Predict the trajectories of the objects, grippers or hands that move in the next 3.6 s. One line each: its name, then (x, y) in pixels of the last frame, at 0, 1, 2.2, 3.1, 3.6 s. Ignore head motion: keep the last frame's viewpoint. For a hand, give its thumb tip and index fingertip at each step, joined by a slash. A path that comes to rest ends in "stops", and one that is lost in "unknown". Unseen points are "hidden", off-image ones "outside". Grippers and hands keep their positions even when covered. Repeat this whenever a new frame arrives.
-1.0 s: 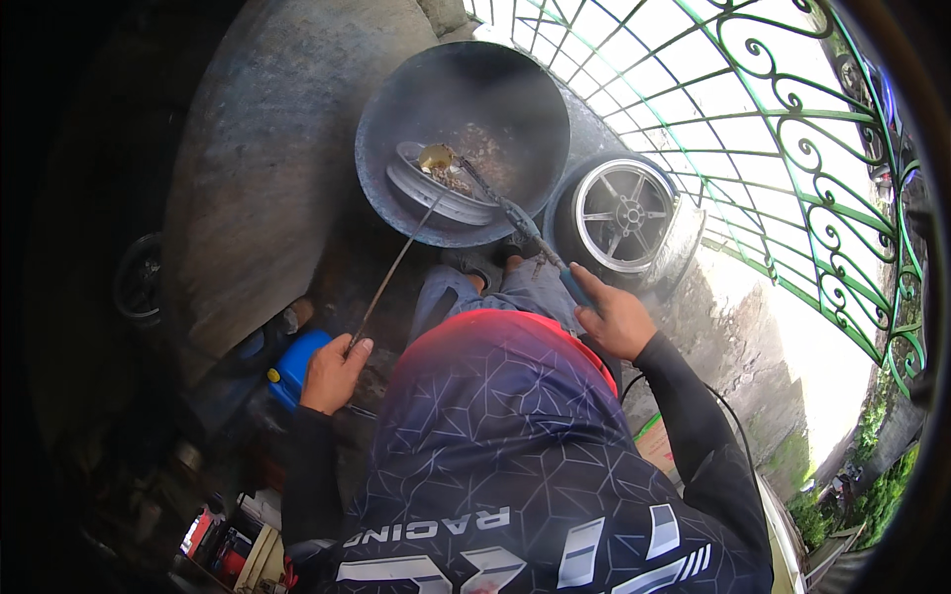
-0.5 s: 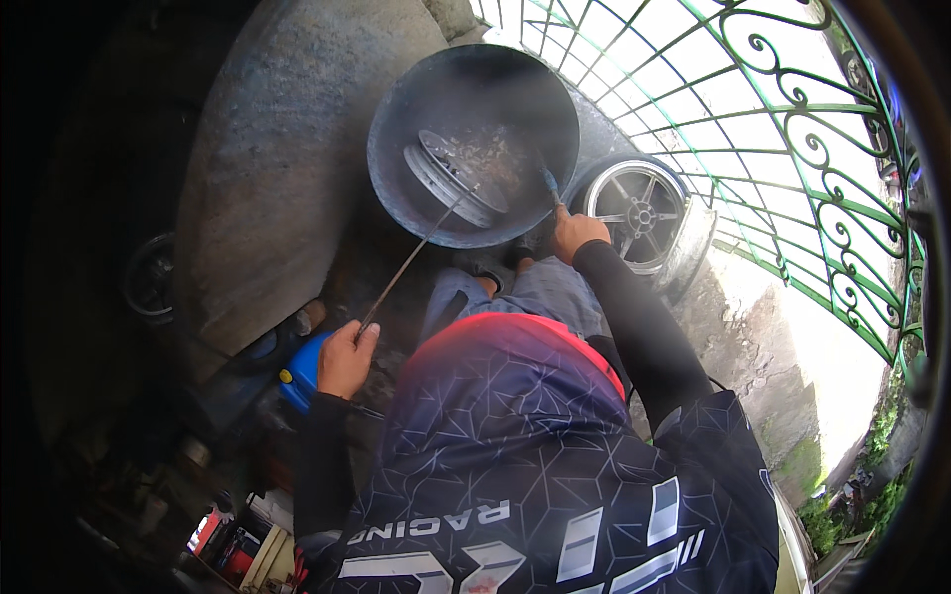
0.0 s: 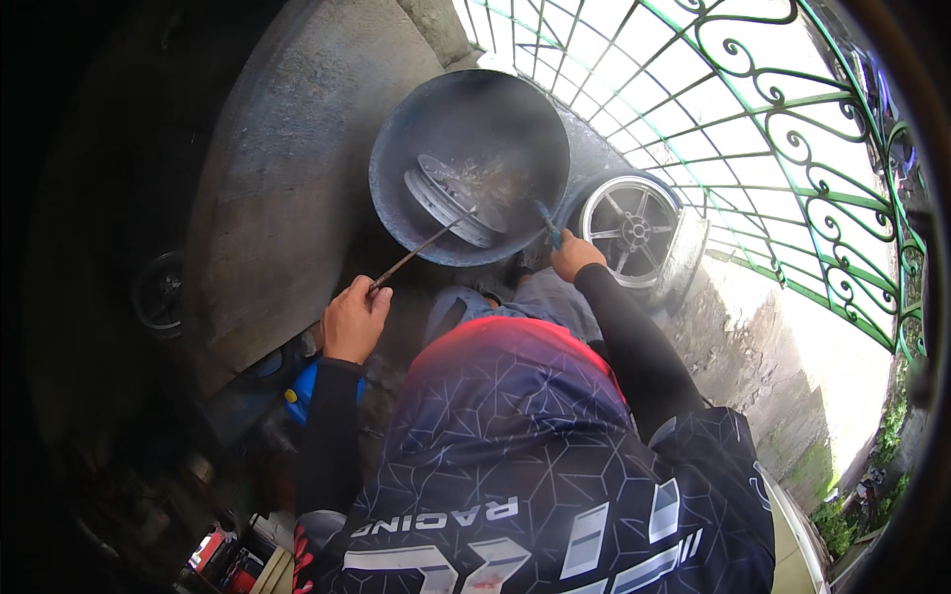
thin metal hook rod: (421, 248) (407, 222) (183, 379) stops
silver wheel rim: (455, 200) (405, 235) hidden hidden hidden
left hand: (386, 290)/(371, 298) (359, 238)/(377, 231) (181, 390)/(187, 395) (215, 409)/(215, 411) (237, 443)/(245, 445)
right hand: (551, 248)/(564, 235) (579, 205)/(598, 177) (287, 240)/(273, 217) (203, 286)/(196, 262) (208, 278)/(207, 249)

